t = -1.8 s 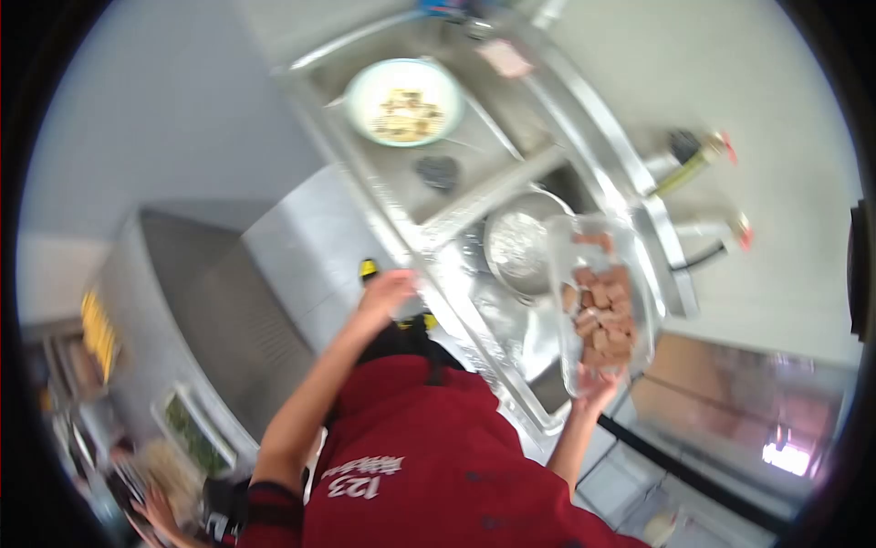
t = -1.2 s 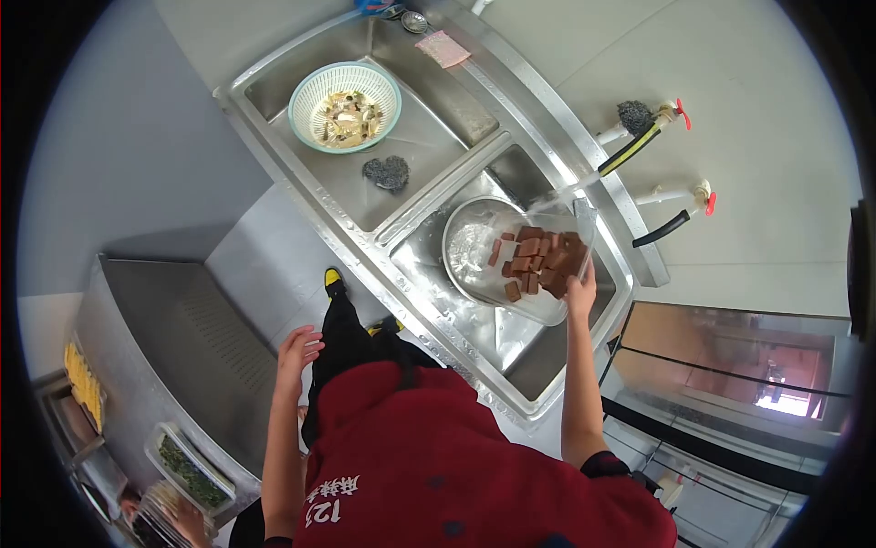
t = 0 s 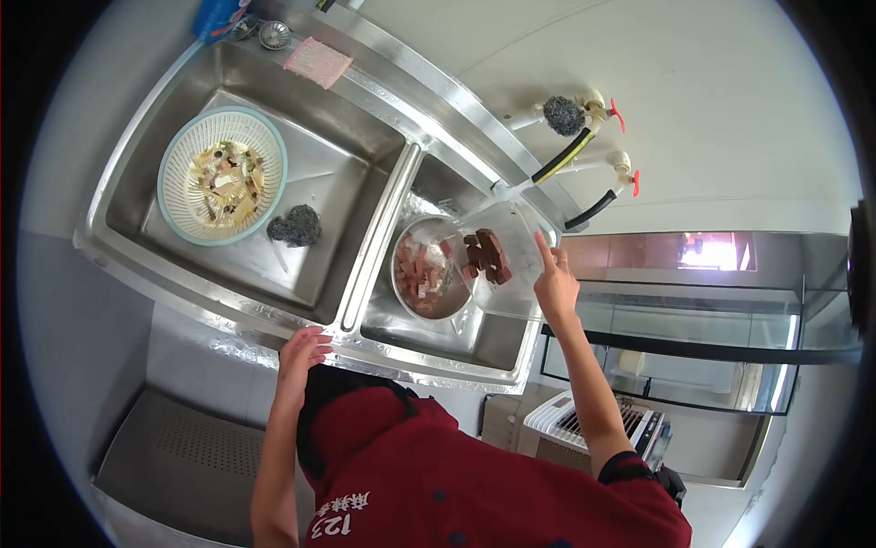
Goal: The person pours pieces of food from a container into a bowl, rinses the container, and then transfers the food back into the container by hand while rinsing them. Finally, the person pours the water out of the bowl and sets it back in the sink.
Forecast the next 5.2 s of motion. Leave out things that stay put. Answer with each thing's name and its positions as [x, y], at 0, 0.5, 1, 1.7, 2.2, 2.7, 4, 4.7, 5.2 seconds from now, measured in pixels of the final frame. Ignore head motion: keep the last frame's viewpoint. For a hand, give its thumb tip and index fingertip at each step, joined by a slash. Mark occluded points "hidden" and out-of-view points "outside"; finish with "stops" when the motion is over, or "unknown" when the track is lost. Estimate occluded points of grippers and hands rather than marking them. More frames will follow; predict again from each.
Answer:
clear plastic container: [498, 256] [507, 255] [524, 280] [460, 225] [477, 234] [423, 185] [502, 260] [463, 236] [428, 143]
reddish-brown food pieces: [452, 266] [428, 281] stops
left hand: [312, 337]/[321, 331] [314, 335]/[324, 327] [320, 328]/[328, 321] [378, 329]/[377, 321] [377, 331]/[376, 323] [310, 333]/[316, 323] [337, 296]/[343, 287] [306, 297]/[313, 289] [302, 280]/[307, 271]
right hand: [552, 274]/[542, 236] [558, 278]/[551, 240] [571, 311]/[586, 286] [491, 293]/[496, 274] [500, 292]/[512, 278] [472, 233]/[498, 208] [518, 324]/[537, 315] [503, 286]/[524, 275] [487, 221]/[524, 183]

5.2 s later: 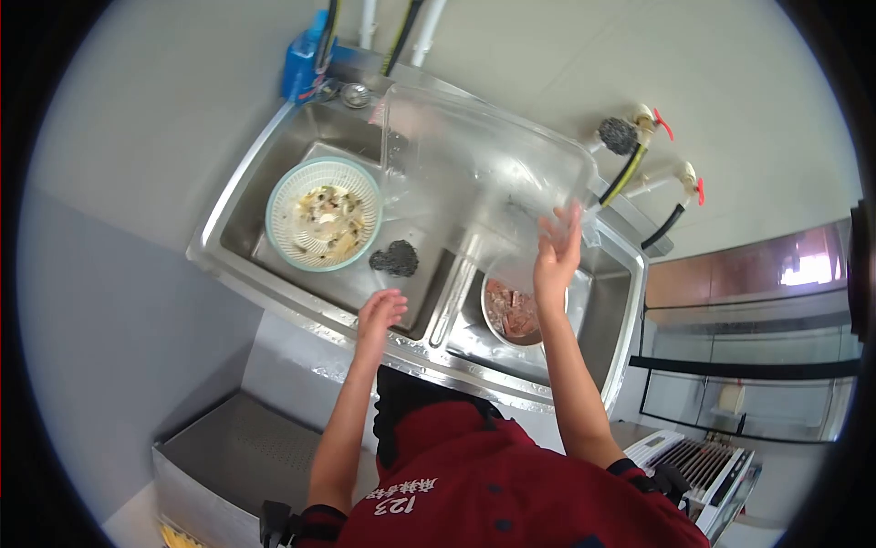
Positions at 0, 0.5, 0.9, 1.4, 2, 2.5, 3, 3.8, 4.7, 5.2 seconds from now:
clear plastic container: [486, 178] [545, 287] [555, 289] [555, 289] [564, 283] [554, 275] [548, 268] [536, 279] [531, 249] [529, 257]
grey scouring cloth: [589, 230] [589, 230] [586, 223] [577, 230] [551, 240] [564, 246] [559, 246] [576, 250] [562, 295] [553, 291]
left hand: [389, 295]/[396, 290] [503, 238]/[505, 246] [507, 279]/[503, 267] [516, 279]/[512, 267] [527, 274]/[522, 261] [520, 267]/[515, 255] [523, 264]/[511, 252] [513, 278]/[497, 255] [528, 261]/[500, 224] [531, 283]/[508, 237]
right hand: [546, 242]/[572, 203] [589, 325]/[594, 300] [598, 231]/[600, 228] [577, 228]/[584, 222] [556, 245]/[557, 234] [559, 244]/[559, 231] [552, 248]/[549, 236] [567, 251]/[566, 239] [563, 278]/[557, 278] [553, 273]/[545, 274]

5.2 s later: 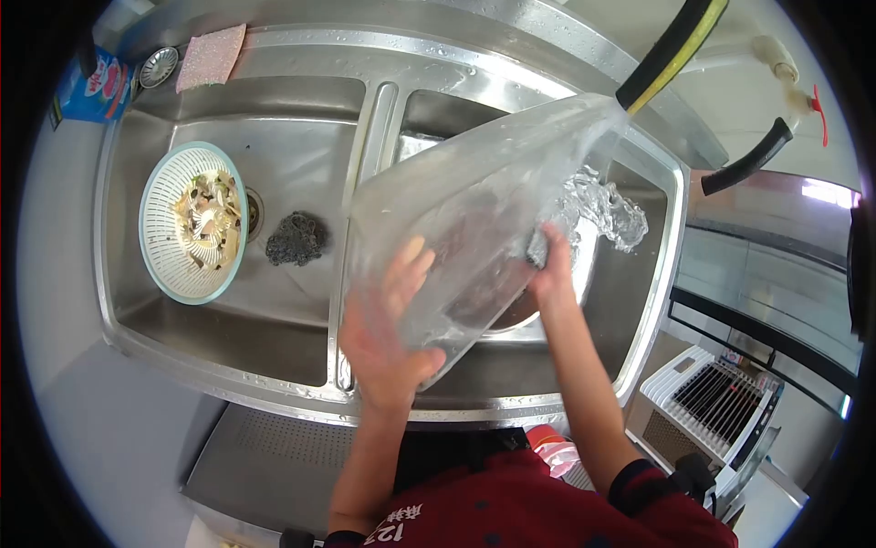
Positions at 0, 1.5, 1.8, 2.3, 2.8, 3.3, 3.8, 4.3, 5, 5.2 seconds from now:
clear plastic container: [472, 226] [442, 149] [484, 152] [493, 184] [470, 176] [488, 221] [503, 269] [497, 198] [502, 197] [506, 199]
grey scouring cloth: [539, 248] [510, 257] [491, 335] [457, 169] [450, 146] [515, 232] [587, 350] [605, 249] [474, 134] [464, 122]
left hand: [445, 348]/[380, 242] [450, 309]/[421, 242] [468, 275]/[447, 228] [459, 259]/[446, 241] [451, 254]/[437, 236] [501, 326]/[455, 291] [405, 334]/[426, 313] [416, 223]/[445, 254] [437, 229]/[464, 248] [433, 224]/[459, 239]
right hand: [535, 225]/[522, 220] [525, 239]/[517, 231] [512, 311]/[514, 301] [434, 209]/[421, 167] [426, 180]/[420, 136] [502, 294]/[503, 267] [602, 330]/[582, 365] [616, 264]/[615, 240] [468, 173]/[458, 129] [468, 163]/[458, 121]

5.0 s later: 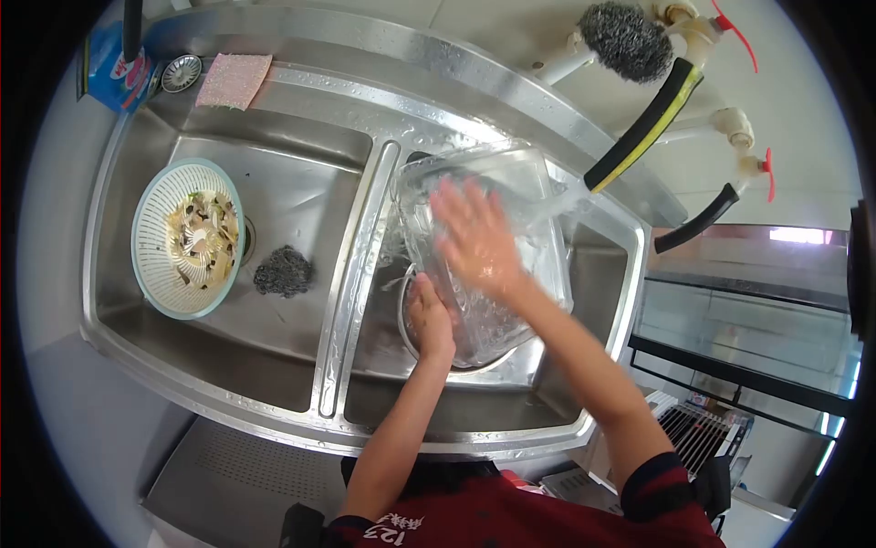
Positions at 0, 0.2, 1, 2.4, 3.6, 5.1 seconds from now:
clear plastic container: [482, 253] [483, 255] [566, 345] [370, 345] [343, 408] [343, 408]
grey scouring cloth: [458, 195] [452, 184] [557, 178] stops
left hand: [421, 278]/[443, 296] [418, 273]/[439, 287] [524, 405]/[511, 403] outside outside unknown
right hand: [453, 230]/[448, 192] [454, 222]/[450, 186] [621, 236]/[611, 211] [453, 349]/[440, 336] [612, 423]/[616, 404] unknown

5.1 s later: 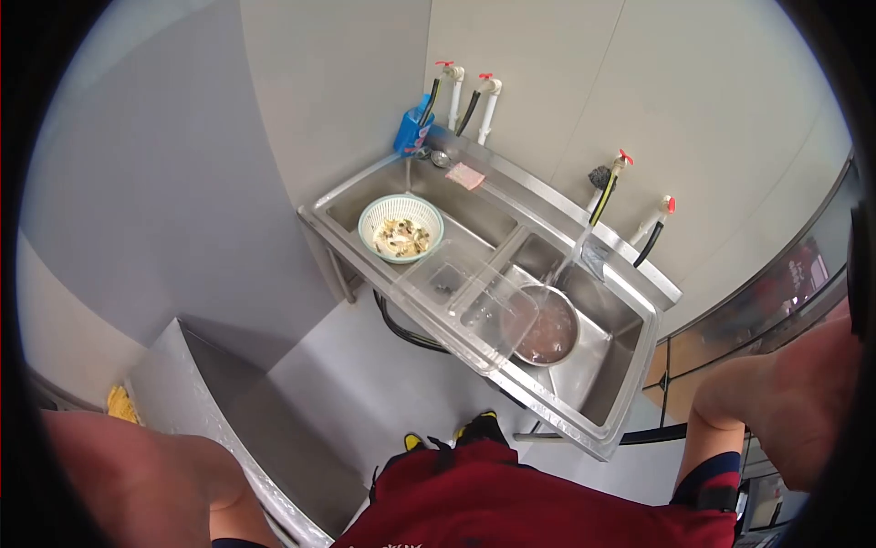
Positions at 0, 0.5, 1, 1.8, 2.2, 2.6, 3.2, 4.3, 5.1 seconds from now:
round metal bowl: [539, 325] [539, 325] [539, 325] [534, 325] [538, 309] stops
reddish-brown food pieces: [541, 329] [541, 329] [541, 329] [524, 330] [532, 314] [534, 312] [541, 309] stops

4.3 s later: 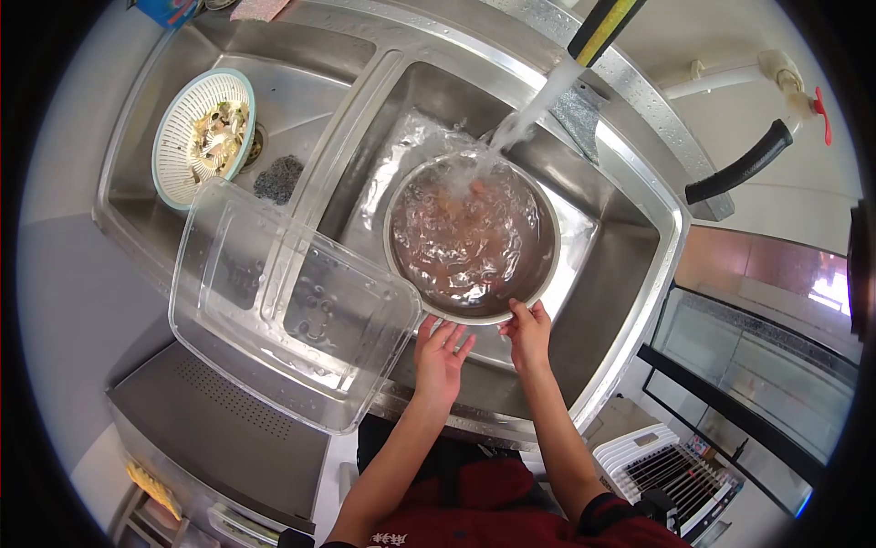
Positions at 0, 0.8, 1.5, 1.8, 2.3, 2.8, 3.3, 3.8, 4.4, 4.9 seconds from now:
reddish-brown food pieces: [463, 226] [462, 230] [461, 231] [463, 228] [459, 225] [461, 223] [465, 234] [459, 240] [459, 240] [431, 228]
left hand: [450, 326]/[440, 311] [451, 326]/[440, 312] [452, 325]/[442, 310] [451, 325]/[442, 310] [453, 323]/[441, 309] [455, 324]/[444, 309] [448, 330]/[444, 322] [470, 341]/[441, 310] [459, 318]/[446, 315] [426, 299]/[396, 290]
right hand: [514, 301]/[513, 297] [515, 300]/[516, 297] [516, 299]/[518, 297] [517, 299]/[517, 295] [518, 295]/[519, 293] [519, 296]/[520, 294] [510, 313]/[510, 311] [514, 248]/[523, 230] [499, 234]/[518, 223] [445, 190]/[441, 189]

